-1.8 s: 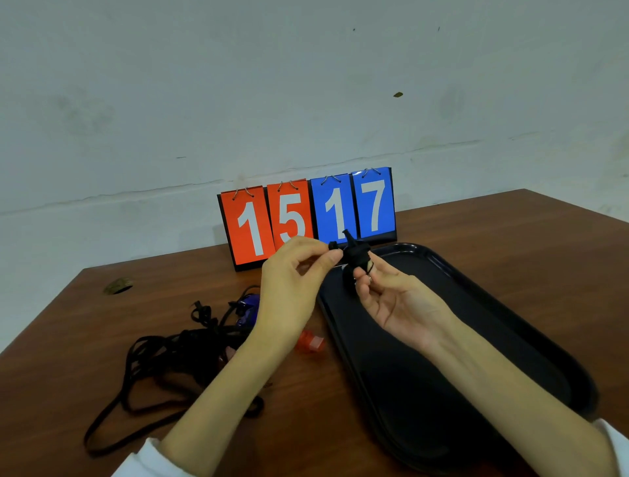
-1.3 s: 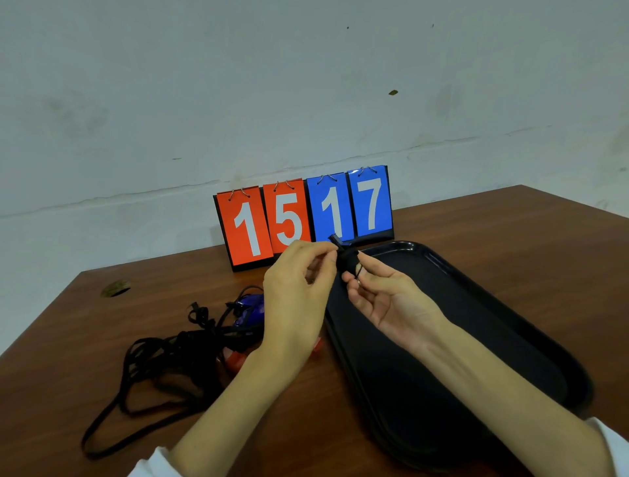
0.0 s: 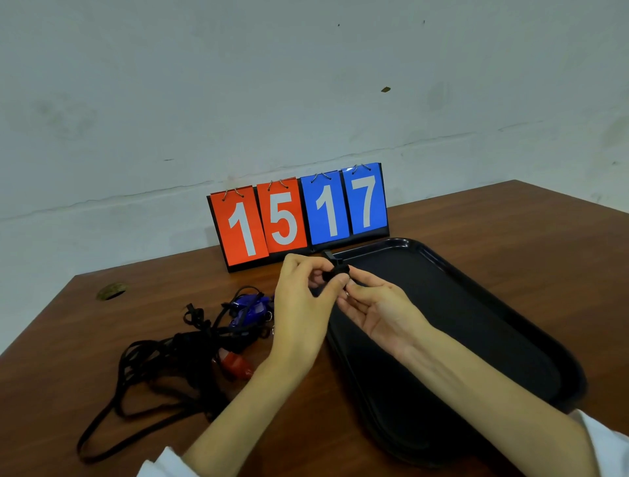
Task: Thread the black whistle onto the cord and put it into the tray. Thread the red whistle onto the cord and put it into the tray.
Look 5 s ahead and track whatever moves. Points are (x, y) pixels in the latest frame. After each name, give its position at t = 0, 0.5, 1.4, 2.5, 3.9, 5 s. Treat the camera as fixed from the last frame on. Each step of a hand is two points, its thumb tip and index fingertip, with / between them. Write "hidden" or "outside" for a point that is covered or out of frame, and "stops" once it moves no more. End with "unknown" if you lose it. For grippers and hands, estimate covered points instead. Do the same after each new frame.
black whistle with cord: (336, 269) (329, 280) (348, 272) (380, 254) hidden (372, 276)
black whistle with grey tip and cord: hidden hidden hidden hidden (270, 230) (307, 183)
left hand: (341, 275)/(337, 264) (321, 264)/(320, 255) (347, 257)/(333, 241) (351, 240)/(347, 241) (252, 294)/(267, 262) (320, 285)/(329, 286)
right hand: (342, 285)/(340, 265) (335, 292)/(330, 273) (350, 268)/(343, 261) (365, 256)/(376, 236) (257, 224)/(270, 218) (294, 166)/(290, 177)

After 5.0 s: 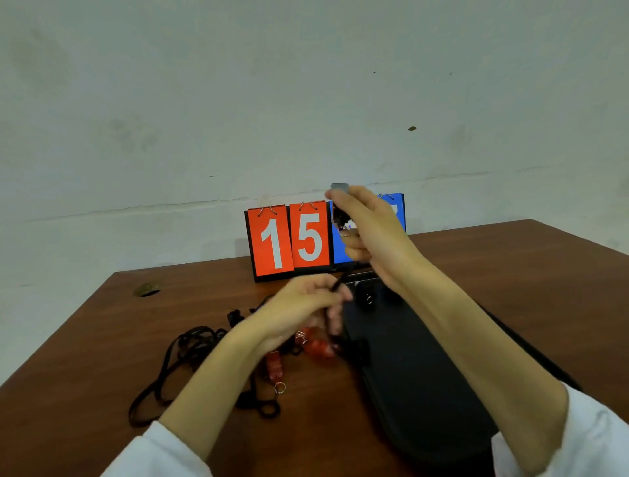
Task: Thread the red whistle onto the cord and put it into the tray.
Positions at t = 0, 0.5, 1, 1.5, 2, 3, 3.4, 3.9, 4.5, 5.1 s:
black whistle with grey tip and cord: (341, 207) (354, 285) (359, 272) (363, 253) (357, 278) (355, 282) (330, 315) (356, 272) (332, 321) (365, 270)
left hand: (344, 297)/(352, 299) (264, 276)/(255, 279) (272, 282)/(280, 283) (340, 286)/(342, 289) (328, 290)/(328, 295) (362, 293)/(353, 299) (346, 290)/(339, 297) (347, 278)/(339, 304) (344, 298)/(337, 305) (346, 299)/(340, 318)
right hand: (333, 192)/(327, 200) (344, 281)/(353, 291) (347, 255)/(343, 269) (358, 243)/(351, 239) (361, 285)/(350, 257) (367, 290)/(363, 281) (346, 317)/(345, 302) (369, 285)/(366, 267) (349, 322)/(341, 315) (378, 283)/(374, 264)

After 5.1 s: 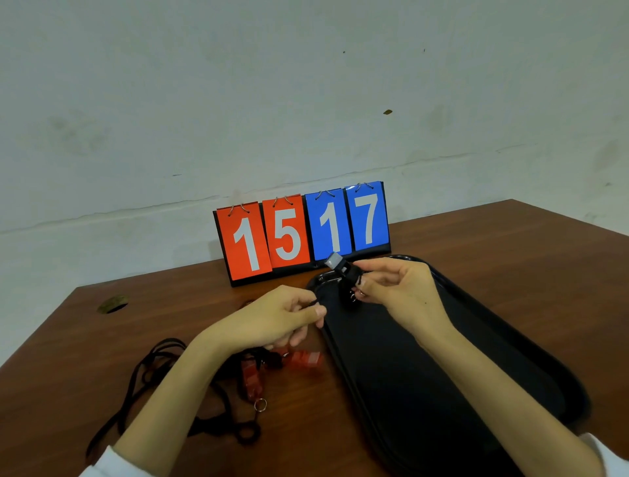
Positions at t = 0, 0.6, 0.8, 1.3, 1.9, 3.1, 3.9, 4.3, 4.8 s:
black whistle with grey tip and cord: (346, 269) (318, 331) (314, 324) (329, 282) (327, 309) (348, 266) (342, 274) (339, 284) (334, 296)
left hand: (326, 304)/(322, 326) (331, 294)/(317, 312) (328, 292)/(315, 317) (323, 285)/(329, 315) (336, 287)/(324, 309) (330, 268)/(341, 258) (332, 283)/(336, 265) (329, 291)/(334, 266) (327, 301)/(316, 277)
right hand: (360, 283)/(355, 262) (335, 331)/(317, 306) (333, 330)/(312, 279) (342, 301)/(330, 273) (336, 314)/(319, 271) (351, 288)/(338, 265) (342, 293)/(332, 274) (337, 303)/(335, 282) (334, 315)/(330, 298)

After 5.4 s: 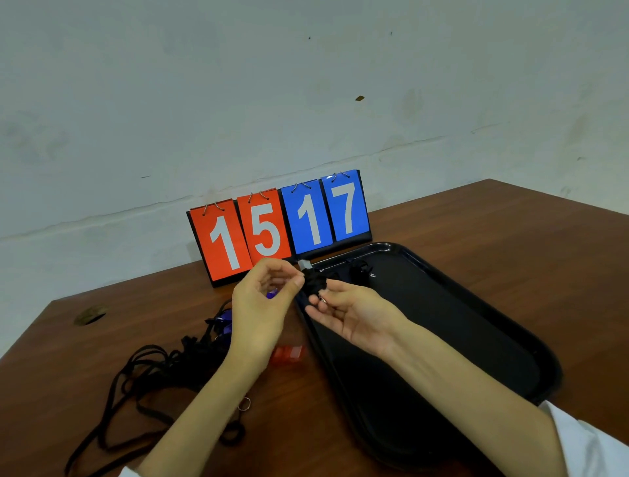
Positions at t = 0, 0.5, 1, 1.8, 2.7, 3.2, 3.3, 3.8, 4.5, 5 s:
black whistle with grey tip and cord: (313, 279) (318, 288) (318, 290) (318, 293) (320, 286) (317, 277) (322, 276) (321, 282) (322, 281) (320, 286)
left hand: (300, 276)/(300, 269) (299, 301)/(307, 284) (307, 295)/(313, 264) (306, 289)/(316, 283) (313, 283)/(310, 268) (304, 290)/(297, 256) (306, 286)/(296, 256) (317, 274)/(321, 252) (313, 281)/(317, 268) (307, 290)/(313, 280)
right hand: (316, 298)/(315, 281) (319, 308)/(318, 289) (319, 311)/(320, 293) (323, 311)/(315, 300) (325, 294)/(318, 288) (325, 293)/(316, 281) (328, 295)/(316, 282) (322, 302)/(318, 285) (325, 304)/(314, 284) (321, 309)/(313, 290)

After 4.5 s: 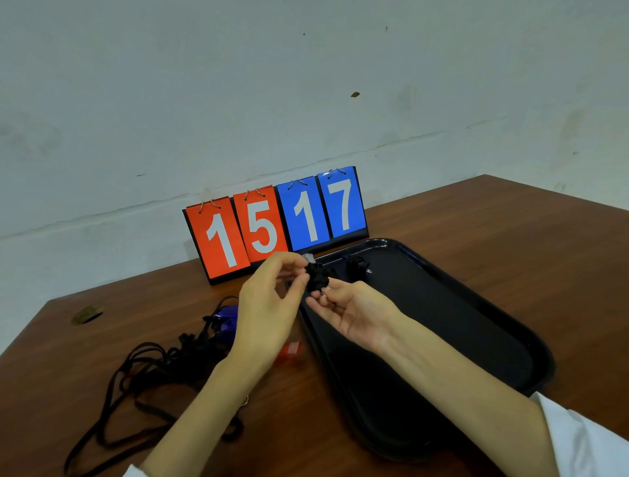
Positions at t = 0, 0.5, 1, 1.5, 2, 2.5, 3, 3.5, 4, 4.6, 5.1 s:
black whistle with grey tip and cord: (316, 275) (313, 281) (311, 289) (305, 299) (308, 298) (310, 290) (308, 290) (303, 281) (307, 275) (308, 276) (304, 272)
left hand: (306, 275)/(309, 262) (300, 285)/(307, 274) (299, 312)/(303, 300) (302, 284)/(305, 293) (303, 296)/(310, 287) (302, 283)/(300, 273) (297, 282)/(301, 270) (295, 272)/(297, 266) (290, 266)/(291, 261) (296, 272)/(298, 266) (304, 270)/(299, 252)
right hand: (318, 297)/(308, 279) (315, 303)/(307, 284) (314, 314)/(310, 295) (310, 319)/(306, 303) (312, 316)/(304, 300) (315, 307)/(311, 296) (322, 284)/(309, 290) (306, 290)/(304, 265) (326, 280)/(318, 267) (314, 276)/(315, 264) (317, 277)/(314, 257)

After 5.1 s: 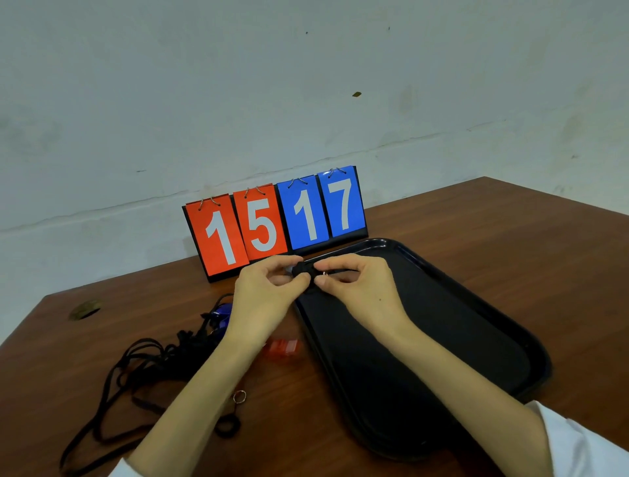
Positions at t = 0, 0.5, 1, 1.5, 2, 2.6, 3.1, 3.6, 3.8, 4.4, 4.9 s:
black whistle with grey tip and cord: (306, 272) (301, 266) (309, 268) (317, 271) (385, 234) (384, 250) (385, 260) stops
red whistle with cord: (281, 347) (281, 347) (281, 347) (281, 347) (281, 347) (281, 347) (281, 347) (287, 290) (325, 256) (316, 246) (335, 252)
left hand: (305, 270)/(300, 252) (294, 260)/(288, 247) (291, 268)/(296, 252) (301, 271)/(306, 257) (346, 243)/(339, 217) (274, 254)/(282, 250) (262, 328)/(275, 326) (277, 313)/(281, 295) (272, 314)/(277, 314) (302, 289)/(302, 285) (261, 296)/(265, 284)
right hand: (318, 278)/(315, 257) (316, 272)/(314, 257) (327, 264)/(319, 243) (331, 266)/(324, 247) (373, 237)/(375, 231) (368, 247)/(382, 253) (271, 345)/(282, 318) (288, 291)/(289, 289) (320, 242)/(308, 251) (324, 223)/(294, 235) (339, 231)/(324, 240)

